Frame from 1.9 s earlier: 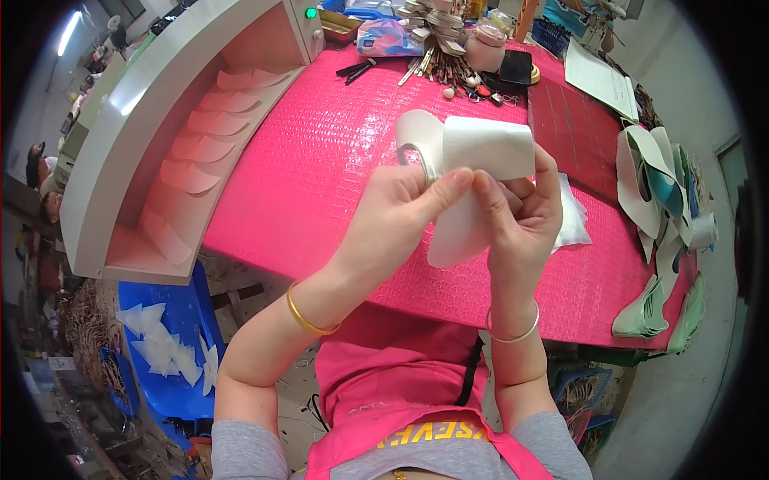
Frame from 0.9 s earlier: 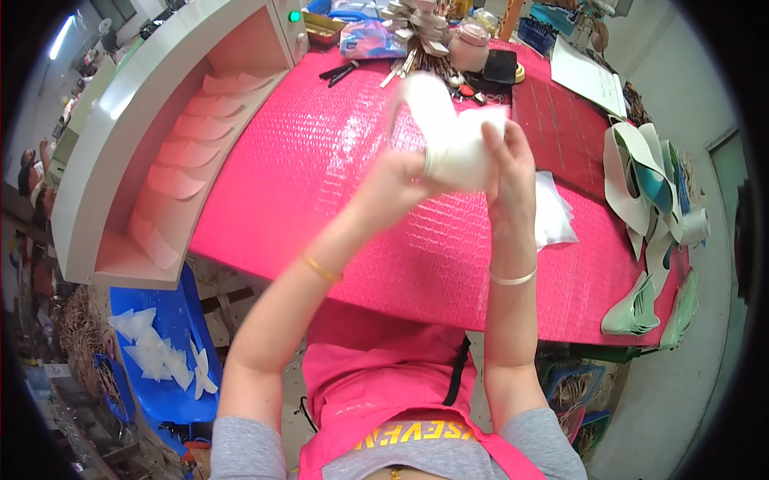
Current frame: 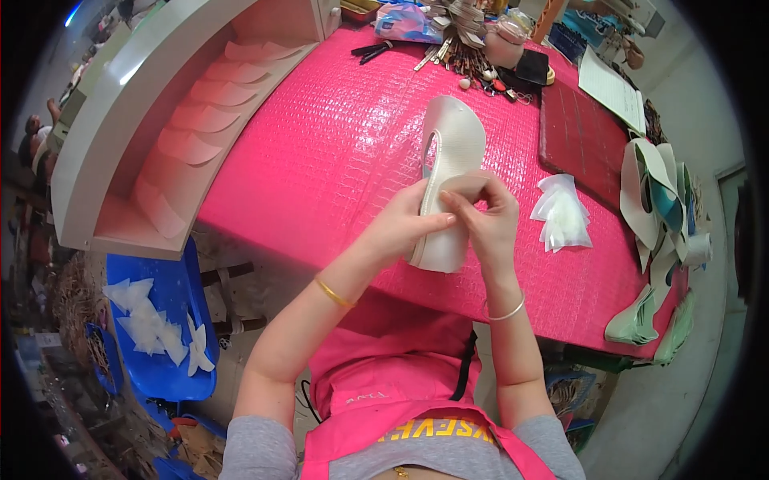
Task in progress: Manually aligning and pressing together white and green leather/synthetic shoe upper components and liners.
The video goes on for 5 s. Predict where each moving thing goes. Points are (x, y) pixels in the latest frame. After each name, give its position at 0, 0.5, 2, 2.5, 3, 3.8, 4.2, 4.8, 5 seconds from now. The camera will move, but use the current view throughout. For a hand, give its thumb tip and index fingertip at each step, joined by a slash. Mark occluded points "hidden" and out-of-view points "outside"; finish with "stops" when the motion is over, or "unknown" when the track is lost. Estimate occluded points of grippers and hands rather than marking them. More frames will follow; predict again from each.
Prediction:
white and green shoe upper with blue lining: (449, 178) (449, 178) (430, 145) (406, 147) (382, 179) (417, 128) (446, 138) (426, 167) (429, 165)
left hand: (455, 220)/(457, 190) (434, 248)/(433, 238) (462, 219)/(451, 214) (396, 184)/(406, 175) (326, 156)/(316, 142) (331, 77)/(418, 73) (385, 115)/(426, 122) (404, 212)/(435, 190) (403, 211)/(430, 193)
right hand: (446, 194)/(457, 181) (478, 143)/(471, 148) (501, 162)/(457, 176) (418, 191)/(404, 168) (399, 161)/(425, 132) (405, 129)/(429, 101) (519, 74)/(488, 75) (440, 88)/(454, 108) (442, 83)/(458, 100)

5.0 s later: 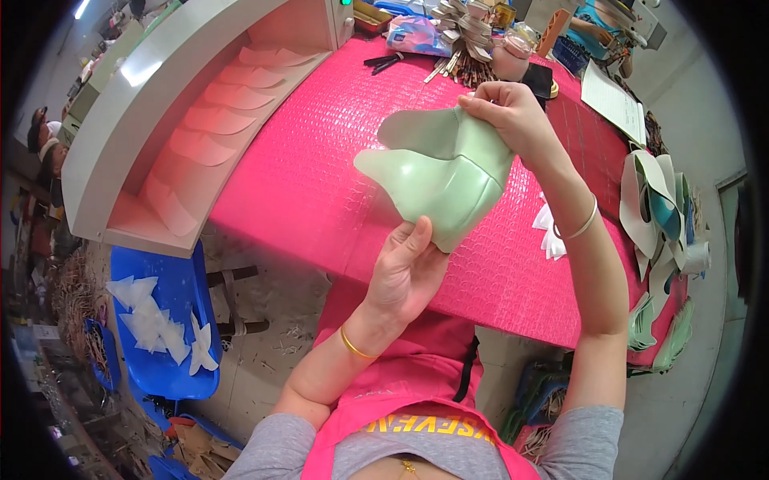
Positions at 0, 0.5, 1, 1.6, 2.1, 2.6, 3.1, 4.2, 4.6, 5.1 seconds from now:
white and green shoe upper with blue lining: (442, 174) (469, 202) (441, 206) (443, 200) (429, 199) (406, 193) (402, 190) (411, 190) (419, 182) (458, 164)
left hand: (418, 216)/(443, 200) (407, 189)/(453, 181) (473, 250)/(476, 225) (450, 231)/(450, 220) (419, 241)/(419, 238) (427, 221)/(417, 215) (424, 222)/(413, 210) (457, 246)/(465, 222) (474, 244)/(476, 217) (478, 234)/(479, 218)
right hand: (456, 97)/(469, 114) (464, 155)/(492, 160) (419, 163)/(403, 125) (494, 220)/(493, 216) (463, 242)/(460, 233) (455, 219)/(460, 211) (444, 220)/(453, 207) (468, 208)/(470, 203) (480, 203)/(477, 198) (496, 201)/(490, 190)

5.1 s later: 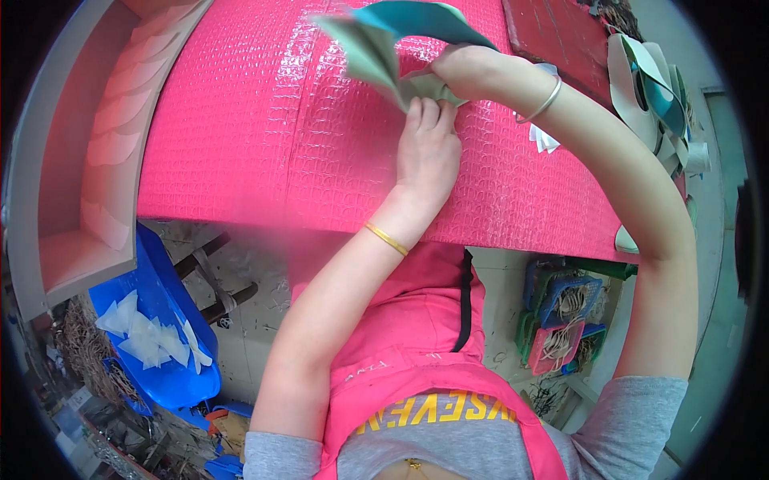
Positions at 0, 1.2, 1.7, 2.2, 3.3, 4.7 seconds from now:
white and green shoe upper with blue lining: (402, 54) (442, 81) (412, 82) (432, 76) (409, 100) (432, 86)
left hand: (447, 133)/(445, 113) (398, 159)/(394, 156) (384, 164)/(396, 141) (401, 160)/(414, 136) (397, 189)/(399, 155) (452, 166)/(446, 129)
right hand: (462, 90)/(452, 79) (465, 107)/(460, 103) (414, 109)/(408, 99) (421, 102)/(414, 90) (406, 115)/(397, 99) (444, 93)/(433, 87)

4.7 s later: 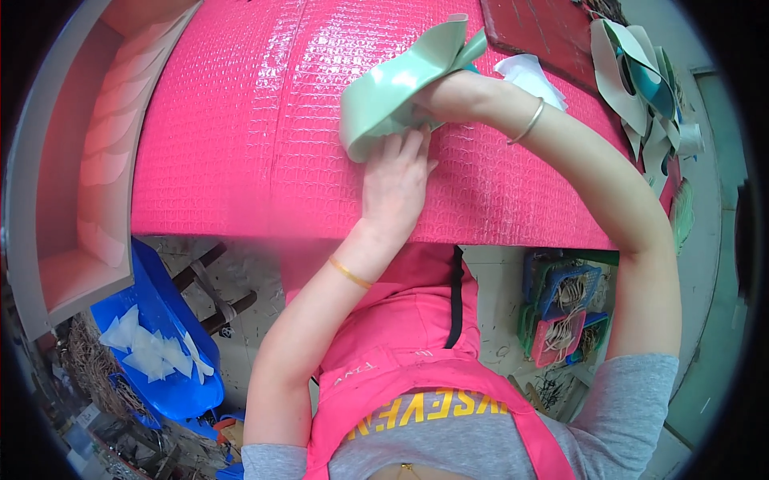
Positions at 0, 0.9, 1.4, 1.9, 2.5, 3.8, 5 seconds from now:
white and green shoe upper with blue lining: (406, 86) (411, 81) (419, 87) (402, 70) (418, 121) (431, 129) (478, 166)
left hand: (431, 165)/(423, 128) (470, 153)/(439, 109) (359, 185)/(349, 170) (383, 201)/(390, 175) (426, 210)/(432, 176) (436, 225)/(456, 189) (413, 258)/(410, 244)
right hand: (419, 92)/(408, 87) (434, 77)/(416, 68) (386, 184)/(365, 138) (447, 166)/(444, 158) (504, 201)/(505, 194) (507, 213)/(503, 199) (480, 230)/(460, 196)

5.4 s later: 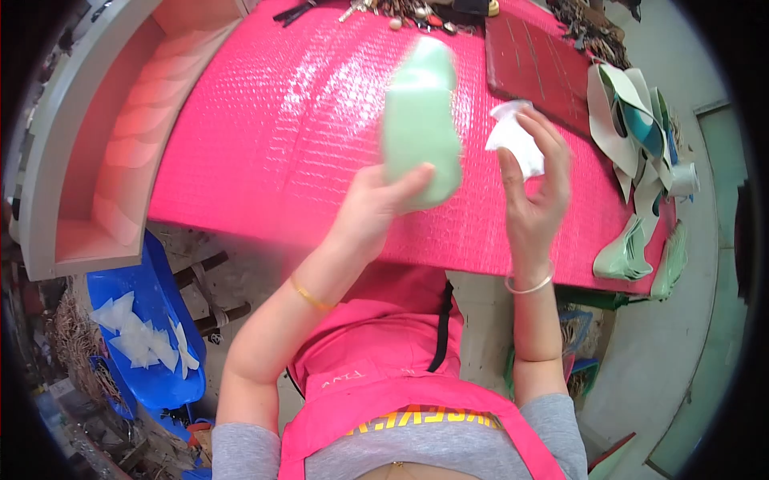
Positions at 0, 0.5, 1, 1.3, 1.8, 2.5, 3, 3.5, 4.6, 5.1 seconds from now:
white and green shoe upper with blue lining: (422, 126) (359, 160) (393, 160) (366, 171) (388, 194) (370, 141) (389, 157) (378, 134) (402, 203) (405, 199)
left hand: (424, 166)/(437, 165) (315, 248)/(325, 222) (360, 114)/(344, 124) (335, 120)/(323, 124) (317, 214)/(327, 200) (318, 130)/(321, 127) outside (369, 243)/(362, 217) (387, 225)/(383, 186) (389, 199)/(384, 164)
right hand: (489, 150)/(487, 131) (375, 195)/(388, 198) (423, 195)/(419, 188) (421, 193)/(413, 183) (438, 168)/(431, 163) (399, 98)/(396, 93) (411, 129)/(409, 126) (403, 104)/(401, 105) (378, 155)/(375, 144) (385, 155)/(380, 141)

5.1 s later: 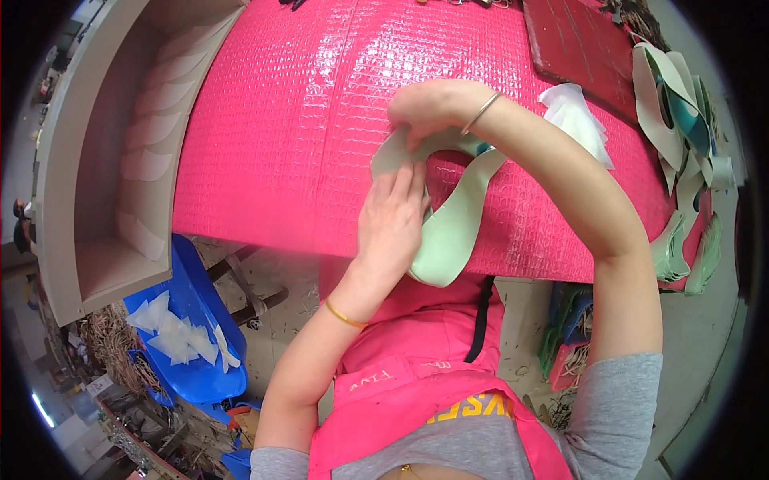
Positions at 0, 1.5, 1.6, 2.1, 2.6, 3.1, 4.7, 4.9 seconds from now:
white and green shoe upper with blue lining: (442, 198) (470, 213) (471, 217) (476, 215) (483, 205) (493, 220) (446, 223) (449, 225)
left hand: (425, 200)/(418, 162) (443, 225)/(442, 187) (446, 217)/(450, 181) (452, 201)/(463, 170) (467, 197)/(473, 174) (514, 140)/(521, 113) (431, 229)/(433, 194) (432, 225)/(433, 190)
right hand: (417, 149)/(410, 132) (450, 161)/(449, 143) (454, 163)/(452, 145) (468, 158)/(471, 141) (500, 180)/(503, 154) (528, 215)/(524, 202) (461, 177)/(468, 168) (462, 164)/(472, 156)

